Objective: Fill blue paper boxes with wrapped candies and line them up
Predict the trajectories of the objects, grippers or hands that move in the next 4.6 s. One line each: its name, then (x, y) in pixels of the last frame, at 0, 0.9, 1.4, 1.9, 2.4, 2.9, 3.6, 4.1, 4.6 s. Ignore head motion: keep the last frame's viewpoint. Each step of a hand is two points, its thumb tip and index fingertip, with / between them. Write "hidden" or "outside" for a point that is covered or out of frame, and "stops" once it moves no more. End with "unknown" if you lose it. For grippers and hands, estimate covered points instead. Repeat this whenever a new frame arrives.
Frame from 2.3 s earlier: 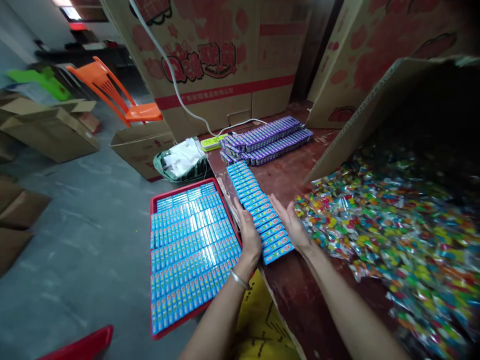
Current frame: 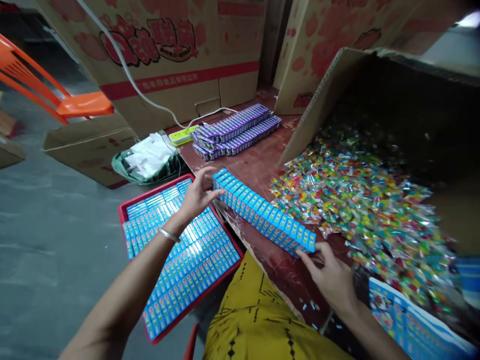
row of blue candy boxes: (260, 211) (263, 215) (258, 218) (131, 195) (146, 195) (155, 196) (160, 198) (156, 202) (155, 202)
left hand: (225, 192)/(218, 174) (229, 199)/(233, 184) (204, 200)/(207, 182) (83, 211)/(81, 201) (117, 203)/(115, 199) (131, 203)/(130, 201) (132, 207)/(130, 206) (172, 189)/(170, 184) (175, 187)/(174, 181)
right hand: (302, 253)/(310, 251) (304, 255)/(300, 234) (305, 248)/(291, 228) (165, 180)/(153, 170) (168, 177)/(161, 172) (176, 185)/(178, 181) (182, 189)/(183, 184) (183, 192)/(188, 187) (188, 191)/(188, 183)

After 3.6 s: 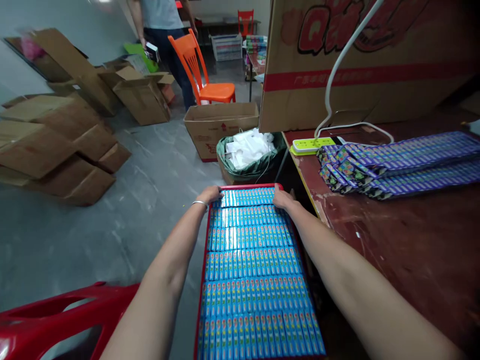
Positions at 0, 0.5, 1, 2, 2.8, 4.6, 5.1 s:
left hand: (223, 194)/(221, 191) (263, 195)/(262, 188) (267, 194)/(267, 186) unknown

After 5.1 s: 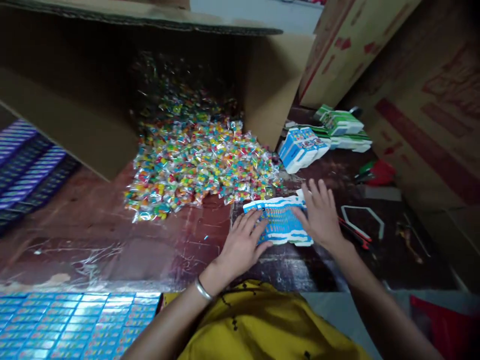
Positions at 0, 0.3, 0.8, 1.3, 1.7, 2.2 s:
stack of flat blue box blanks: (281, 220) (280, 218) (276, 222) (269, 221) (266, 221) (263, 227)
left hand: (272, 245)/(271, 223) (265, 246)/(266, 221) (249, 247)/(251, 225) (258, 254)/(263, 229) (257, 258)/(265, 234) (244, 260)/(250, 237)
right hand: (289, 209)/(296, 187) (268, 225)/(278, 200) (249, 236)/(257, 207) (292, 218)/(308, 197) (270, 226)/(284, 201) (249, 236)/(249, 212)

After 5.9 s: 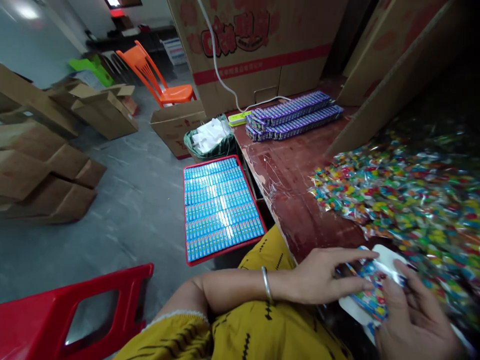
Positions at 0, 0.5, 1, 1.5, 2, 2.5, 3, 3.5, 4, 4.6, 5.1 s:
blue paper box: (373, 287) (358, 287) (357, 290) (359, 286) (345, 281) (334, 240) (353, 250) (352, 255) (339, 246) (342, 257) (336, 258)
orange wrapped candy: hidden hidden hidden hidden hidden (376, 226) (389, 237) (367, 241) hidden hidden hidden
left hand: (380, 293)/(382, 255) (370, 292)/(366, 268) (374, 295)/(357, 259) (365, 290)/(366, 257) (351, 269)/(347, 254) (330, 243)/(324, 232) (350, 260)/(344, 245) (359, 280)/(341, 253) (346, 271)/(333, 222) (355, 278)/(334, 241) (337, 269)/(335, 231)
right hand: (382, 283)/(395, 268) (374, 279)/(379, 276) (373, 278)/(377, 281) (369, 263)/(369, 270) (374, 271)/(364, 259) (393, 231)/(384, 227) (404, 238)/(402, 231) (377, 240)/(380, 238) (350, 245)/(351, 234) (350, 247)/(358, 242) (342, 238)/(343, 243)

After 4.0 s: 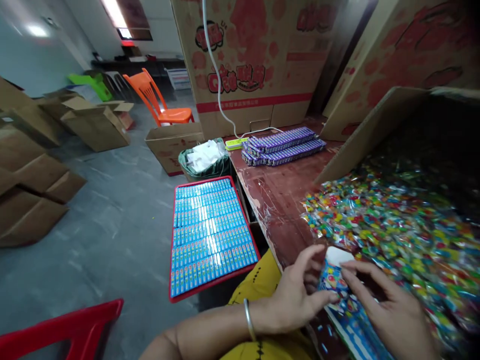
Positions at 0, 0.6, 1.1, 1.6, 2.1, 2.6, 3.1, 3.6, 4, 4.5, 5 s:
blue paper box: (335, 279) (339, 291) (334, 293) (318, 274) (286, 240) (248, 218) (213, 213) (198, 184) (224, 176) (228, 179) (229, 181)
left hand: (345, 308)/(328, 253) (354, 315)/(331, 273) (336, 305)/(331, 262) (322, 281)/(313, 252) (288, 245)/(281, 223) (248, 218)/(249, 206) (215, 210)/(222, 203) (194, 191)/(199, 193) (202, 204)/(202, 202) stops
right hand: (345, 278)/(345, 265) (346, 279)/(352, 273) (337, 270)/(338, 275) (350, 265)/(331, 253) (313, 236)/(304, 231) (250, 236)/(248, 197) (222, 214)/(214, 212) (198, 184)/(198, 183) (224, 174)/(225, 168) (227, 179)/(228, 176) (226, 182)/(229, 180)

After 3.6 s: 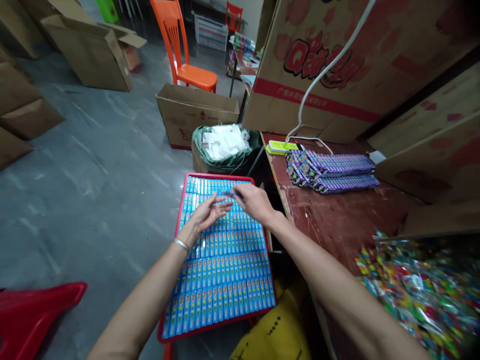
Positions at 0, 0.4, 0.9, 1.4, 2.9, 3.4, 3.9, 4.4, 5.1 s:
blue paper box: (233, 194) (253, 182) (253, 184) (253, 187) hidden hidden hidden hidden hidden
left hand: (222, 198)/(225, 201) (223, 212)/(221, 208) (223, 213)/(221, 209) (222, 213)/(221, 209) outside outside unknown
right hand: (235, 195)/(233, 191) (255, 180)/(257, 172) (252, 185)/(253, 180) (250, 187)/(253, 185) outside unknown

